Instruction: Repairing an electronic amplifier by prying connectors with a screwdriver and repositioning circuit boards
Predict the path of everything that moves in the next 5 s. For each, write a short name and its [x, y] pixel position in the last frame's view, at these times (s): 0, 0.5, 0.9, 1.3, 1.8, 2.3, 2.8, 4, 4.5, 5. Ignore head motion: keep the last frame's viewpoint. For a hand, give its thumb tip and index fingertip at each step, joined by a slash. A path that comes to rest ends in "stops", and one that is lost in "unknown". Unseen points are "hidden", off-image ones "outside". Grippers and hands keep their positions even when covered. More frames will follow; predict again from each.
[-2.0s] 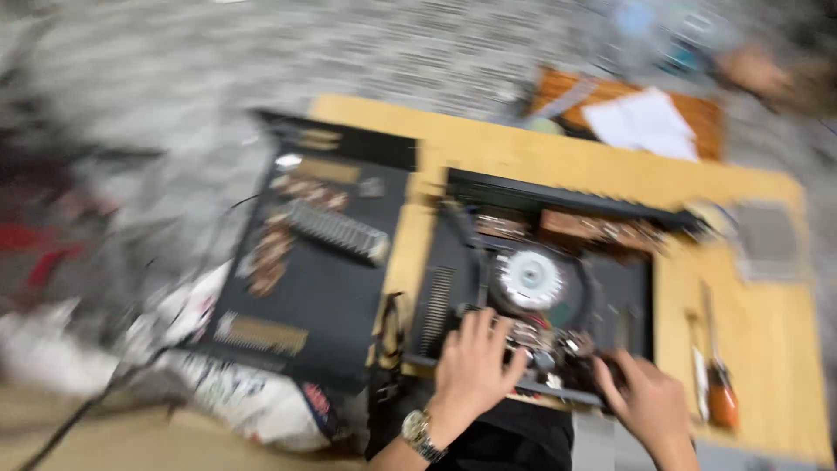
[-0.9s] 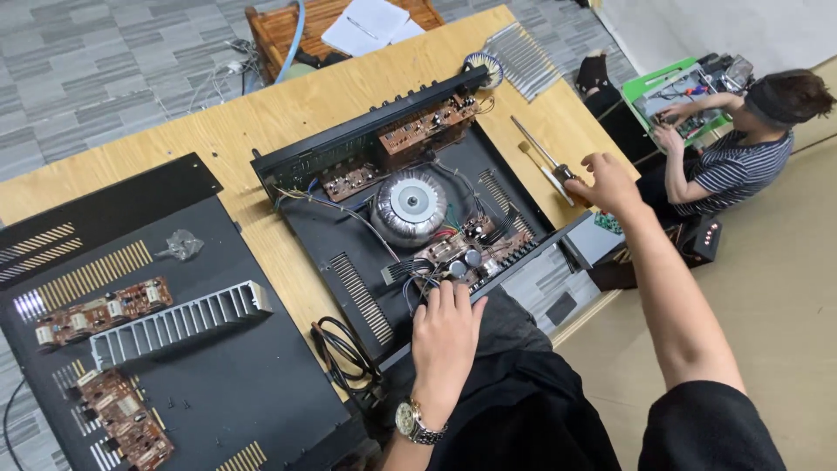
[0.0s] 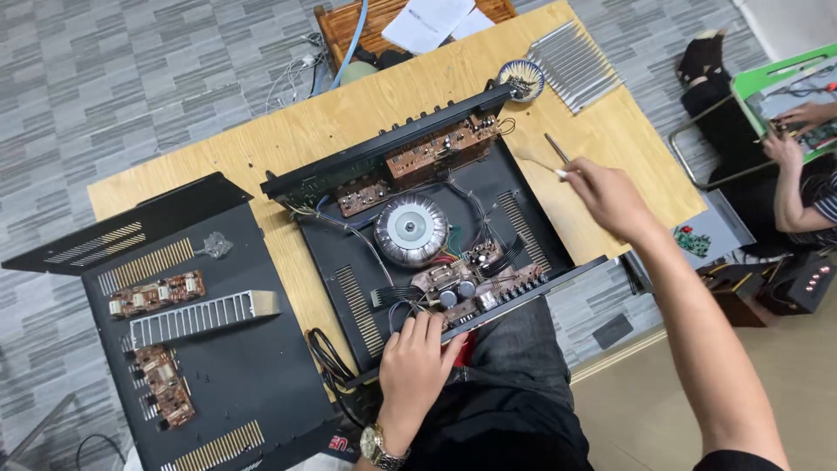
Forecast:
small brush with white and yellow handle: [555, 171] [519, 145] [524, 156] [549, 134] [535, 113] [521, 120] [497, 162] [508, 135] [507, 146] [500, 165]
left hand: [467, 334]/[439, 322] [452, 308]/[434, 309] [469, 216]/[449, 188] [456, 201]/[433, 169] [458, 201]/[438, 169] [461, 202]/[440, 172] [464, 191]/[446, 157] [452, 195]/[437, 172] [451, 195]/[435, 165] [452, 196]/[436, 162]
right hand: [565, 176]/[563, 180] [539, 151]/[542, 158] [543, 162]/[542, 166] [567, 152]/[560, 142] [549, 120]/[541, 115] [535, 139]/[533, 138] [519, 181]/[507, 164] [526, 155]/[512, 137] [524, 166]/[509, 142] [519, 190]/[502, 163]

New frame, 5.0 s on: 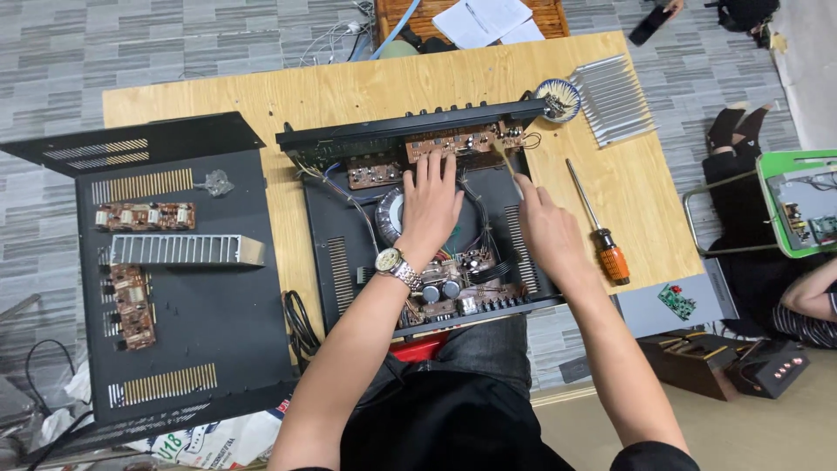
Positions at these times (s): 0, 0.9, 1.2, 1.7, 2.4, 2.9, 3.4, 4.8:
small brush with white and yellow handle: [513, 177] [510, 171] [500, 171] [522, 169] [519, 162] [514, 164] [518, 175] [525, 155]
right hand: [525, 205]/[515, 174] [519, 193]/[508, 168] [513, 191]/[506, 169] [530, 190]/[521, 168] [529, 187]/[519, 170] [527, 188]/[519, 173] [533, 197]/[525, 181] [539, 182]/[532, 162]

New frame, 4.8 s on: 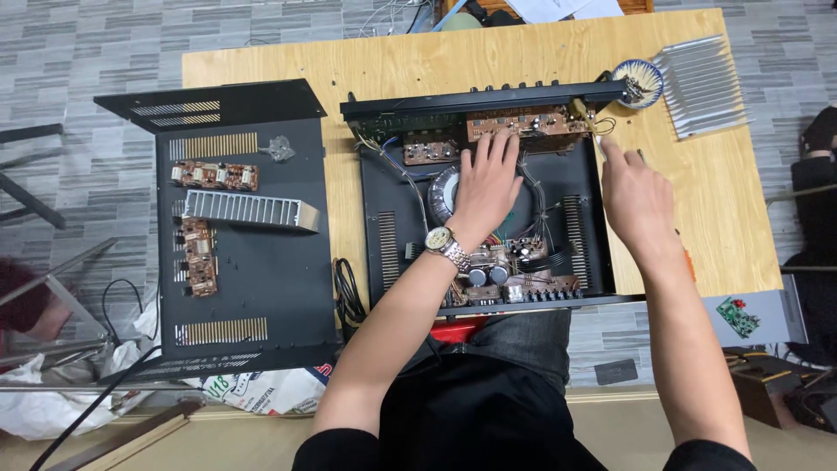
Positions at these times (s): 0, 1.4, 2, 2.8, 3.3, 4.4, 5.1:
small brush with white and yellow handle: [596, 137] [581, 177] [589, 169] [583, 136] [570, 150] [573, 149] [577, 153]
right hand: [609, 168]/[603, 145] [582, 222]/[571, 195] [583, 213]/[572, 198] [599, 193]/[586, 147] [591, 202]/[574, 158] [588, 188]/[577, 156] [595, 192]/[582, 158]

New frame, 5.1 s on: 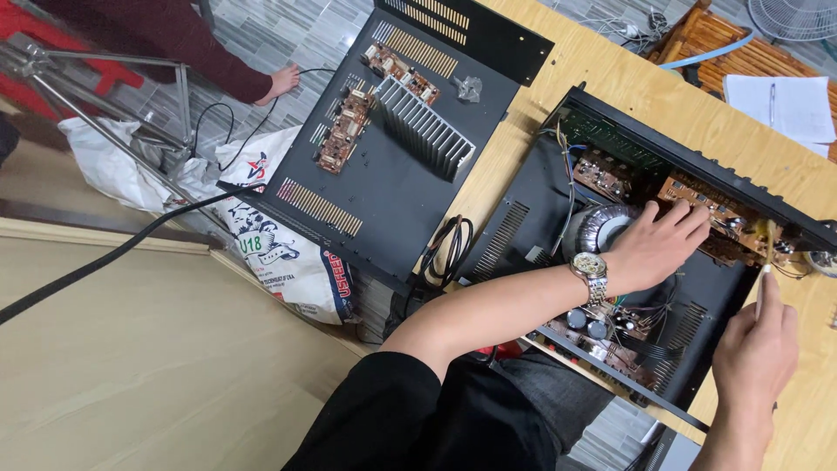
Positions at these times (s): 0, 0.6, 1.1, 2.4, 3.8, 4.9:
small brush with white and yellow handle: [766, 266] [771, 264] [754, 271] [769, 275] [763, 268] [793, 269]
left hand: [669, 245]/[705, 221] [672, 247]/[706, 224] [674, 249]/[706, 221] [682, 261]/[714, 221] stops
right hand: [755, 311]/[769, 273] [753, 315]/[767, 273] [743, 313]/[751, 280] [755, 315]/[765, 277] [763, 312]/[763, 277] [786, 314]/[794, 281]

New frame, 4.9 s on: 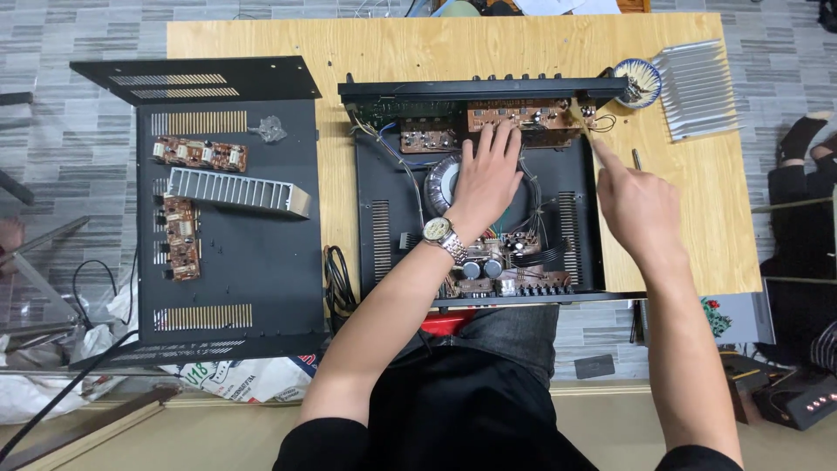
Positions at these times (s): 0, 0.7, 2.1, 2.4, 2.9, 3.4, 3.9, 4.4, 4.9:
small brush with white and yellow handle: [590, 135] [587, 128] [574, 125] [578, 147] [557, 126] stops
right hand: [605, 174]/[598, 143] [594, 153]/[587, 124] [583, 157]/[576, 125] [590, 174]/[580, 146] [564, 174]/[561, 130] [549, 185]/[558, 132] [561, 187]/[561, 133] stops

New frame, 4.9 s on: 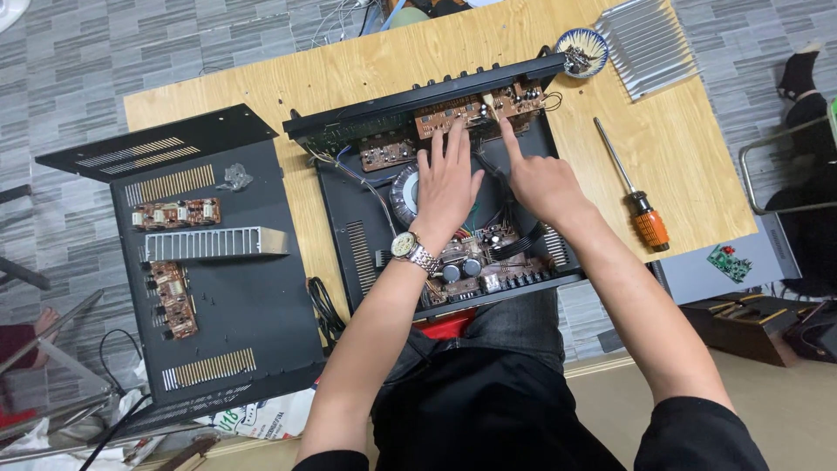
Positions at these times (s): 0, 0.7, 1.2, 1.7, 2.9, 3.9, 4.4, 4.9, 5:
small brush with white and yellow handle: [498, 120] [498, 120] [499, 121] [482, 129] [481, 141] [469, 142] [471, 139] [476, 137] [461, 161]
left hand: [481, 173]/[465, 133] [480, 174]/[465, 134] [479, 176]/[464, 134] [480, 177]/[464, 132] [470, 173]/[440, 126] [420, 139]/[427, 146] stops
right hand: [520, 175]/[506, 123] [521, 176]/[506, 124] [521, 177]/[506, 125] [506, 170]/[491, 128] [499, 171]/[488, 145] [487, 176]/[476, 157] [488, 171]/[476, 151] [497, 170]/[486, 151] [495, 181]/[484, 165]

